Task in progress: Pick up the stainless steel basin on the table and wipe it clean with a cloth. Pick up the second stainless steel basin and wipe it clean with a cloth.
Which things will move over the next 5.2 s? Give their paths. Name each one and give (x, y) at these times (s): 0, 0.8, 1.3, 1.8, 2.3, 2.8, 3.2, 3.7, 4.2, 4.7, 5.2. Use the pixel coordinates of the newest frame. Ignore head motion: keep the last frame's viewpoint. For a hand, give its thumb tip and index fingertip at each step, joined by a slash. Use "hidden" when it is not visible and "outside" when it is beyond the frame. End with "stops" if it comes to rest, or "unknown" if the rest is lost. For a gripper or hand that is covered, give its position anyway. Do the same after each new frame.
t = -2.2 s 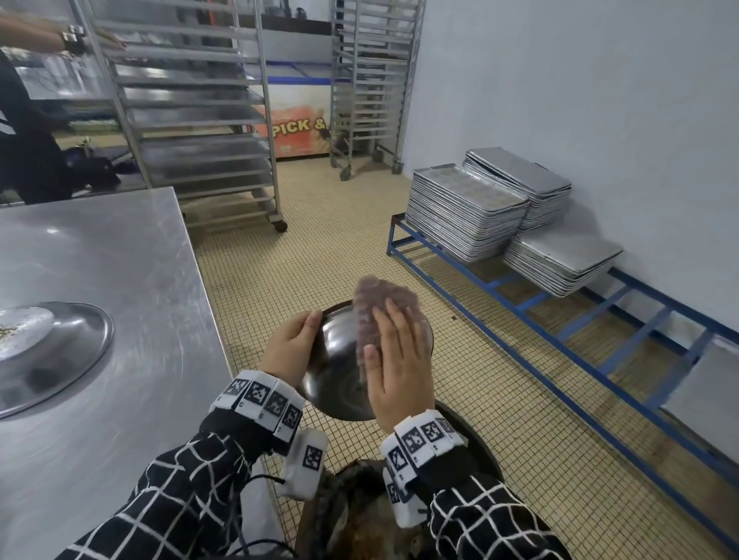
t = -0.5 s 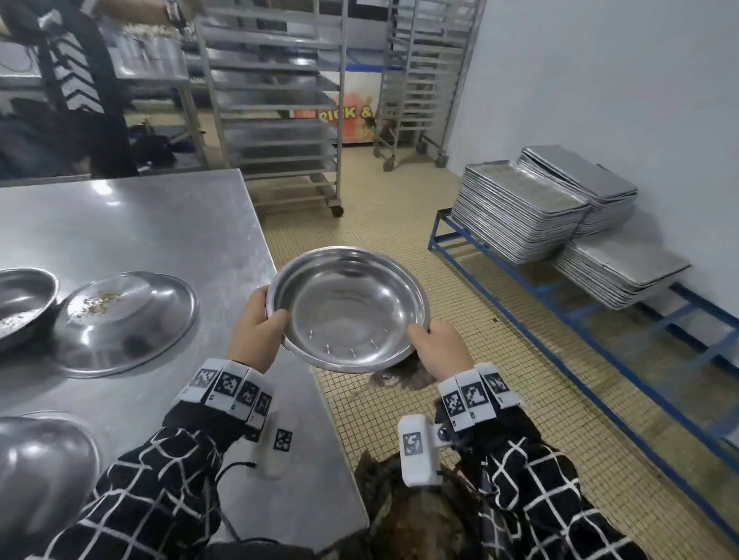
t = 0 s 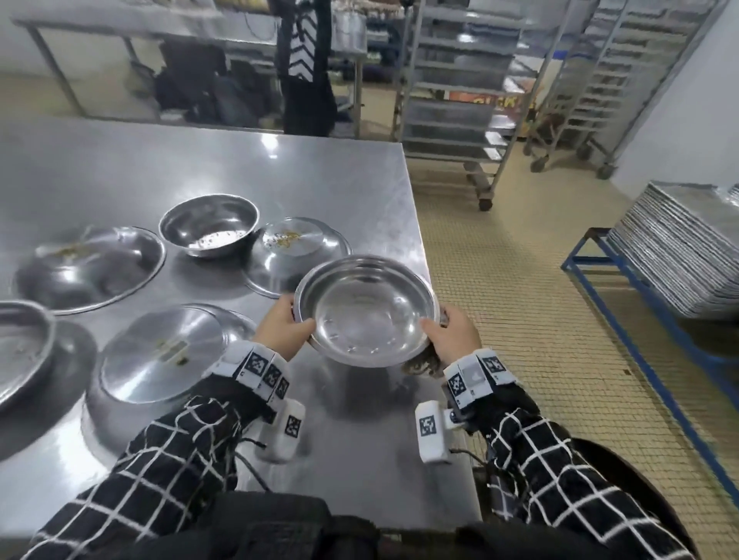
wide shallow stainless steel basin: (367, 312) (348, 335) (347, 326) stops
small deep stainless steel basin: (209, 225) (209, 225) (209, 225) (209, 225) (207, 222) (224, 127) (386, 149) (655, 347) (722, 384) outside (733, 399)
grayish-purple cloth: (425, 361) (421, 357) (375, 257) (252, 218) (267, 192) (285, 160) (458, 206) outside outside (725, 373) outside
left hand: (311, 322)/(307, 306) (301, 357)/(279, 340) (236, 279)/(223, 265) (158, 237)/(153, 245) (175, 234)/(169, 230) (181, 136)/(169, 110) (334, 158)/(331, 129) (607, 313)/(600, 325) (700, 315)/(667, 315) outside outside/(696, 308)
right hand: (422, 317)/(426, 311) (408, 331)/(411, 324) (361, 243)/(361, 225) (256, 200)/(251, 203) (242, 213)/(249, 216) (276, 138)/(278, 147) (462, 168)/(458, 177) outside outside (726, 389)/(721, 356) outside

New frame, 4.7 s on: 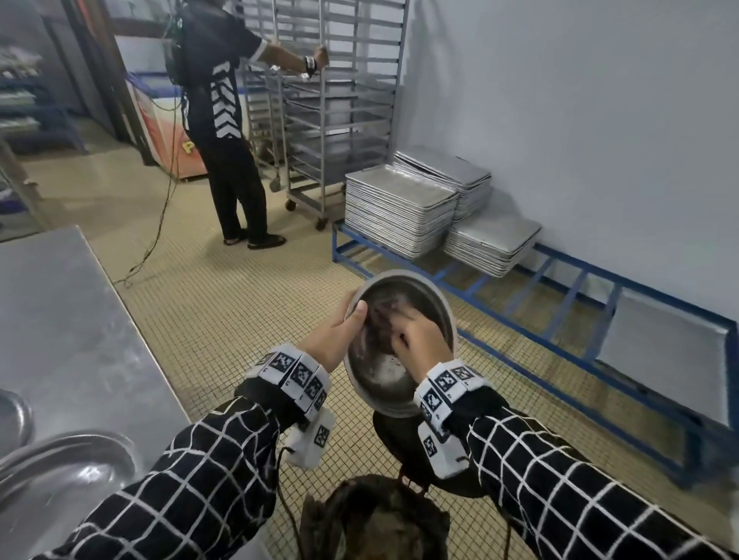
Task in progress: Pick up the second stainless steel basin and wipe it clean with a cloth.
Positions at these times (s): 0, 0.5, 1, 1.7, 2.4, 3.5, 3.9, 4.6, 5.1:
small deep stainless steel basin: (398, 342) (396, 339) (401, 321) (406, 327) (405, 310) (392, 304) (371, 328) (362, 298) (348, 306)
grayish-purple cloth: (386, 323) (408, 305) (396, 346) (394, 295) (389, 351) (376, 334) (427, 290) (421, 327) (354, 319)
left hand: (368, 297)/(373, 289) (365, 294)/(353, 284) (375, 296)/(383, 274) (374, 285)/(382, 269) (375, 288)/(384, 260) (352, 287)/(354, 262) (326, 306)/(324, 285) (338, 323)/(313, 294) (307, 302)/(308, 289)
right hand: (390, 335)/(379, 312) (413, 315)/(404, 300) (402, 361)/(385, 347) (401, 302)/(390, 285) (400, 366)/(382, 364) (374, 365)/(363, 341) (403, 326)/(419, 290) (412, 313)/(409, 317) (360, 345)/(351, 334)

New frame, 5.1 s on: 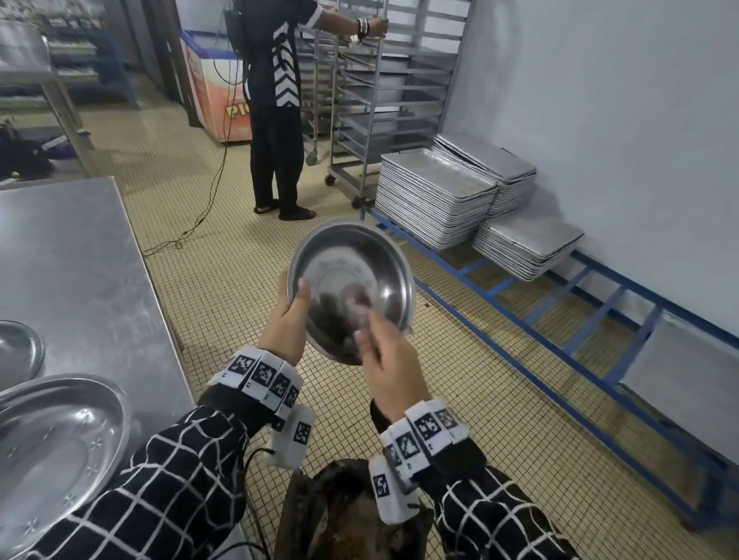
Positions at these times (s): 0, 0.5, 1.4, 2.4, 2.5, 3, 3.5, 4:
small deep stainless steel basin: (351, 291) (366, 285) (362, 335) (342, 305) (350, 301) (348, 313) (350, 342) (357, 359)
grayish-purple cloth: (353, 305) (345, 321) (421, 305) (342, 319) (331, 341) (324, 355) (389, 333) (415, 319)
left hand: (307, 280)/(312, 267) (318, 265)/(324, 249) (322, 282)/(336, 298) (301, 286)/(308, 273) (303, 282)/(314, 270) (301, 284)/(308, 269) (310, 297)/(320, 290) (317, 313)/(327, 319)
right hand: (355, 333)/(349, 320) (332, 349)/(325, 330) (405, 312)/(415, 298) (342, 340)/(340, 330) (317, 363)/(315, 349) (315, 381)/(310, 370) (372, 363)/(378, 331) (406, 333)/(408, 318)

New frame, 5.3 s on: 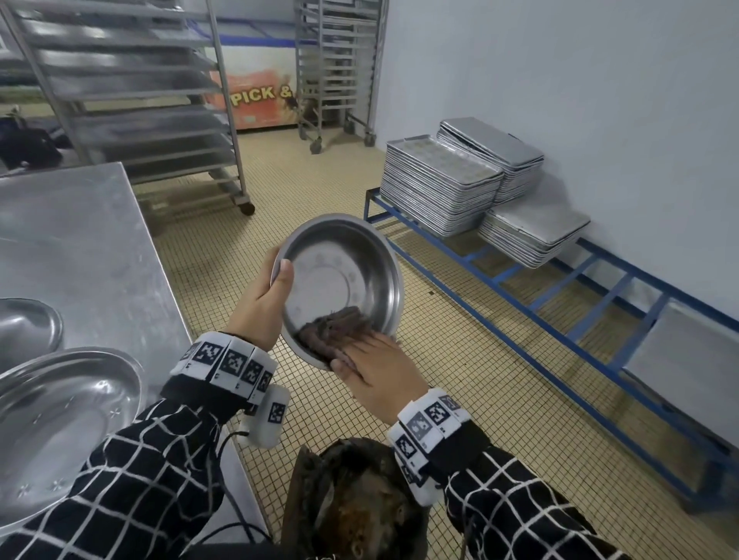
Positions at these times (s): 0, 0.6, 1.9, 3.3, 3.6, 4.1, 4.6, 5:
small deep stainless steel basin: (338, 291) (336, 304) (339, 290) (362, 337) (360, 308) (368, 307) (366, 316) (360, 274)
grayish-purple cloth: (334, 330) (365, 320) (413, 299) (417, 318) (415, 335) (438, 320) (438, 309) (416, 316)
left hand: (288, 255)/(292, 239) (292, 264)/(304, 254) (298, 280)/(305, 261) (313, 286)/(332, 283) (314, 277)/(326, 268) (308, 277)/(329, 283) (316, 278)/(316, 260) (310, 277)/(306, 242)
right hand: (329, 360)/(327, 347) (355, 344)/(356, 322) (413, 304)/(413, 305) (408, 306)/(407, 308) (422, 310)/(419, 323) (439, 290)/(437, 307) (432, 283)/(431, 293) (429, 285)/(429, 294)

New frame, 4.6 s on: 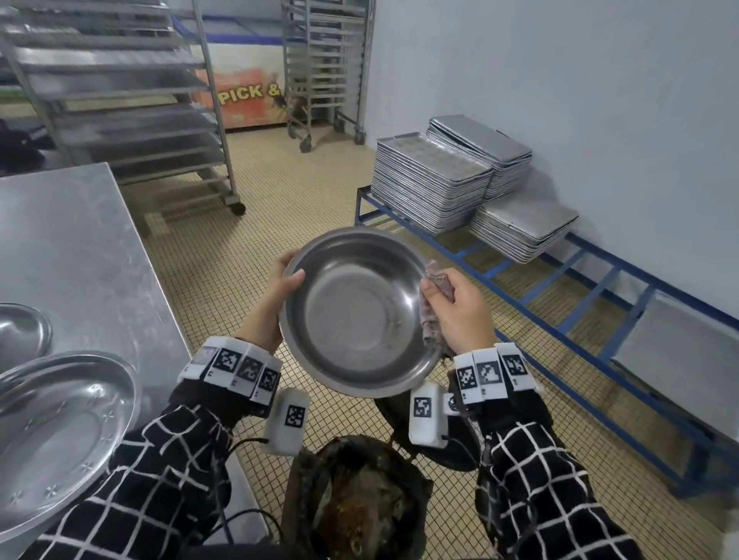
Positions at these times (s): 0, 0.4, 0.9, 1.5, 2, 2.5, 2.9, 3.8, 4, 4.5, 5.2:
small deep stainless steel basin: (363, 312) (356, 270) (356, 300) (368, 296) (384, 260) (358, 290) (345, 294) (379, 292) (382, 297) (379, 294) (378, 301)
grayish-purple cloth: (433, 304) (412, 311) (425, 298) (435, 298) (428, 312) (428, 313) (384, 333) (428, 299) (400, 292) (416, 290) (402, 289)
left hand: (313, 276)/(311, 258) (306, 275)/(301, 240) (301, 273)/(321, 281) (326, 275)/(330, 267) (357, 289)/(363, 293) (313, 277)/(314, 274) (297, 275)/(300, 282) (327, 263)/(340, 278) (336, 270)/(350, 280) (325, 264)/(346, 274) (322, 271)/(342, 279)
right hand: (427, 278)/(426, 289) (424, 281)/(424, 290) (423, 270)/(424, 285) (432, 278)/(433, 279) (438, 285)/(443, 287) (434, 293)/(426, 292) (385, 343)/(380, 316) (421, 304)/(441, 276) (385, 312)/(403, 272) (402, 315)/(421, 277) (386, 310)/(404, 269)

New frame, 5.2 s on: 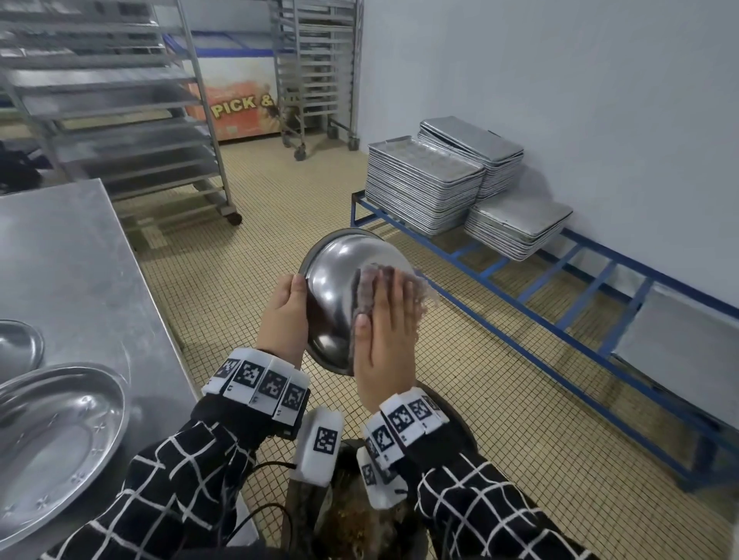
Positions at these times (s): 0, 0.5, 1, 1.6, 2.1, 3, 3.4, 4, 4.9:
small deep stainless steel basin: (358, 301) (350, 320) (347, 344) (353, 328) (359, 355) (354, 333) (355, 330) (360, 347) (358, 326)
grayish-purple cloth: (381, 289) (404, 317) (361, 298) (378, 289) (403, 334) (394, 327) (386, 286) (421, 335) (399, 302)
left hand: (302, 273)/(321, 281) (302, 281)/(320, 294) (321, 289)/(329, 309) (331, 282)/(338, 306) (323, 309)/(331, 306) (319, 285)/(329, 309) (337, 296)/(340, 314) (322, 303)/(329, 299) (319, 284)/(333, 299)
right hand: (364, 309)/(383, 269) (412, 292)/(409, 284) (375, 306)/(376, 284) (389, 293)/(398, 266) (409, 312)/(397, 322) (401, 322)/(411, 295) (387, 306)/(399, 275) (424, 310)/(407, 315) (405, 309)/(411, 283)

